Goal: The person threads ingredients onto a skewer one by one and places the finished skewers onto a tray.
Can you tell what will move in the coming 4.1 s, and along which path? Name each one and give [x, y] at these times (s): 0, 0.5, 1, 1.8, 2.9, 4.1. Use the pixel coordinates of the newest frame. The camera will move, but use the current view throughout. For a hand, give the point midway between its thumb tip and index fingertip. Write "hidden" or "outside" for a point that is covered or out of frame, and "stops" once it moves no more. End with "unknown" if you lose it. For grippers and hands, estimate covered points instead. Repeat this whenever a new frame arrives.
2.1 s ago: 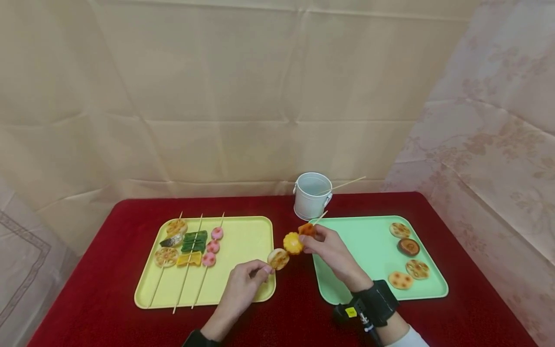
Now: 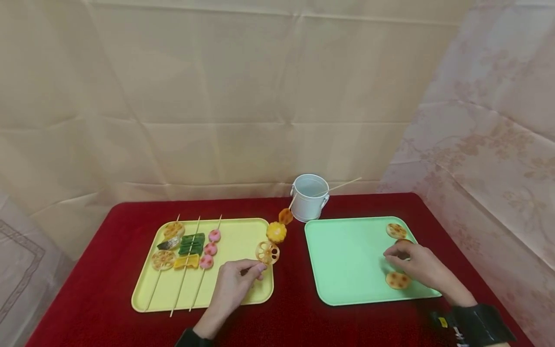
skewer with lotus root, corn and orange slice: [277, 232] [271, 230] [270, 229] [270, 229] [277, 236] [285, 243]
pale oval slice with grill spots: [397, 280] [397, 280] [393, 280] [376, 260] [332, 210] [316, 202]
right hand: [385, 258] [394, 276] [393, 281] [374, 260] [334, 205] [318, 198]

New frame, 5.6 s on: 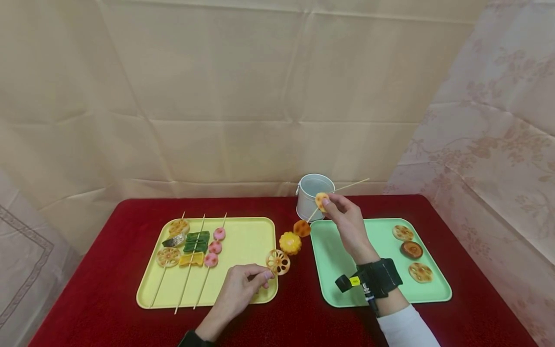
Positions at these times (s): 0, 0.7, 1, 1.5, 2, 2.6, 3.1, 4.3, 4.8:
skewer with lotus root, corn and orange slice: [290, 243] [288, 243] [289, 244] [291, 247] [292, 249] [291, 242] [290, 243] [283, 237] [281, 236]
pale oval slice with grill spots: [322, 201] [319, 198] [320, 198] [320, 200] [321, 203] [312, 206] [310, 206] [297, 206] [299, 206]
right hand: [323, 198] [319, 195] [320, 196] [321, 198] [320, 202] [314, 202] [312, 204] [294, 216] [288, 217]

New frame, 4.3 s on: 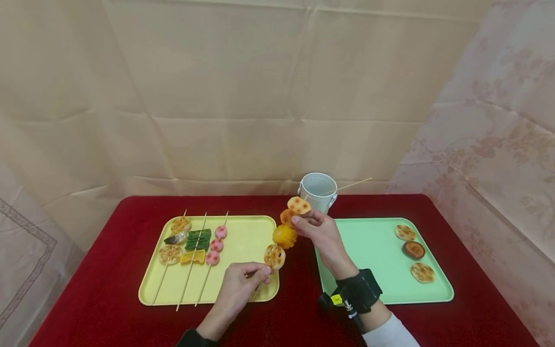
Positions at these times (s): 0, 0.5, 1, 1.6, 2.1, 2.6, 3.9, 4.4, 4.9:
skewer with lotus root, corn and orange slice: [284, 236] [283, 235] [279, 233] [279, 233] [284, 236] [284, 235] [245, 228] [238, 241] [234, 246]
pale oval slice with grill spots: [299, 205] [301, 205] [295, 202] [296, 203] [303, 207] [302, 206] [252, 200] [245, 218] [241, 222]
left hand: [273, 270] [271, 269] [270, 268] [269, 267] [268, 269] [269, 269] [242, 266] [233, 277] [228, 283]
right hand: [295, 216] [290, 216] [281, 228] [290, 217] [291, 216] [290, 217] [288, 230] stops

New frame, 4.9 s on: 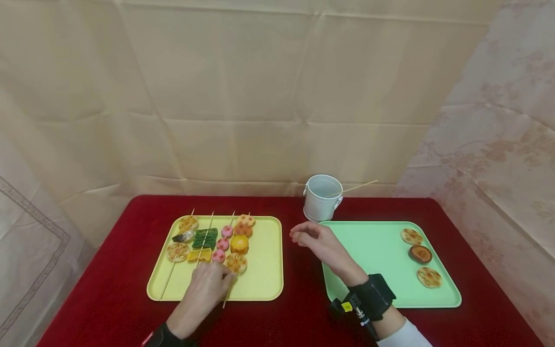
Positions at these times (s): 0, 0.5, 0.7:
left hand: [233, 281] [240, 247] [249, 230]
right hand: [294, 233] [320, 226] [341, 215]

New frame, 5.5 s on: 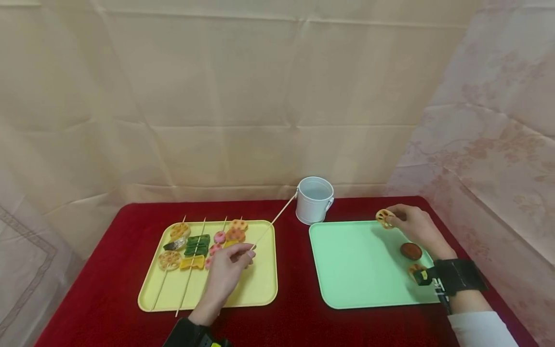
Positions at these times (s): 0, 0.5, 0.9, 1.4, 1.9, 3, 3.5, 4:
bamboo skewer: [263, 235] [270, 238] [278, 245] [278, 246] [279, 246] [293, 252] [295, 243] [295, 243]
lotus root slice: [386, 219] [345, 215] [329, 213] [328, 212] [325, 214] [308, 223] [297, 235] [293, 242]
left hand: [256, 249] [259, 250] [263, 257] [264, 259] [265, 259] [292, 263] [292, 257] [292, 255]
right hand: [387, 216] [351, 211] [335, 209] [335, 209] [331, 211] [314, 219] [302, 230] [298, 237]

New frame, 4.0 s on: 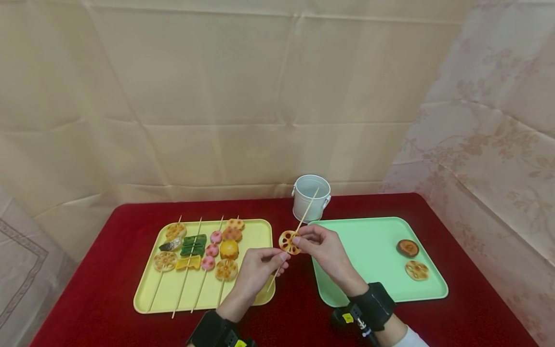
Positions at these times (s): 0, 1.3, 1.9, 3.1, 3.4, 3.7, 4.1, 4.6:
bamboo skewer: [292, 242] [272, 239] [271, 241] [273, 244] [274, 244] [276, 249] [280, 253] [286, 258]
lotus root slice: [290, 242] [270, 246] [269, 245] [272, 244] [274, 245] [276, 248] [279, 253] [283, 260]
brown mushroom cap: [408, 248] [408, 248] [406, 247] [388, 232] [370, 230] [359, 228] [336, 226] [326, 218]
left hand: [289, 255] [269, 259] [268, 261] [271, 257] [272, 259] [275, 261] [278, 265] [280, 274]
right hand: [295, 236] [395, 230] [408, 243] [389, 232] [371, 228] [356, 225] [335, 222] [329, 214]

